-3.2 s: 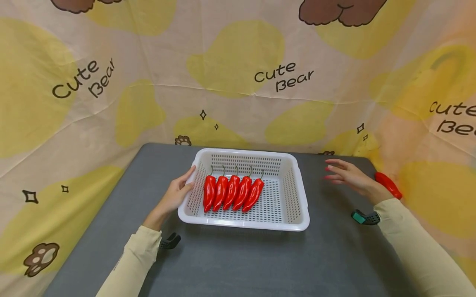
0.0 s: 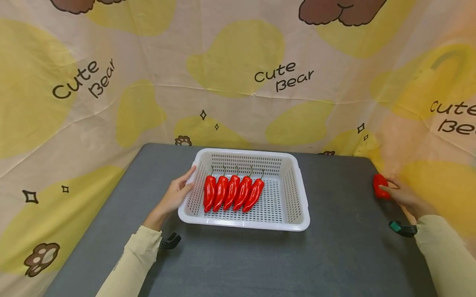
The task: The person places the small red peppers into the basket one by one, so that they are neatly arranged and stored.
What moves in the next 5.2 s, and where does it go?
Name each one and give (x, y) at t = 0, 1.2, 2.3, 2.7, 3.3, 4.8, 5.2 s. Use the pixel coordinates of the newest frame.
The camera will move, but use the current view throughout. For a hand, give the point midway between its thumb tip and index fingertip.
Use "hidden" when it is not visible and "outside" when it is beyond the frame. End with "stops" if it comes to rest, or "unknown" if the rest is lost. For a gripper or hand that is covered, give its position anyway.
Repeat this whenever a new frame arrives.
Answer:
red pepper: hidden (367, 186) (368, 196) (367, 195) (361, 186) (359, 183) (352, 183)

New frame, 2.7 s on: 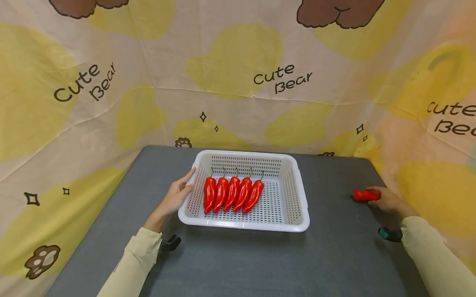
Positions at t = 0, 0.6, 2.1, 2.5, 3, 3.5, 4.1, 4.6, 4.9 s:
red pepper: (366, 196) (360, 186) (358, 184) (351, 184) (344, 184) (338, 185) (331, 183) (324, 181) (321, 179)
right hand: (368, 196) (367, 192) (353, 179) (347, 179) (341, 181) (335, 181) (327, 180) (319, 177) (316, 175)

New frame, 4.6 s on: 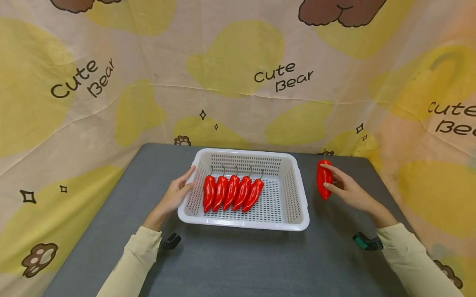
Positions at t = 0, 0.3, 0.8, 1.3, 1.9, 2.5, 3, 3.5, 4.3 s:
red pepper: (324, 180) (321, 178) (313, 175) (298, 176) (280, 181) (271, 184) (269, 188) (270, 194) (267, 199)
right hand: (319, 176) (316, 174) (308, 171) (294, 172) (274, 179) (265, 182) (262, 186) (264, 192) (262, 194)

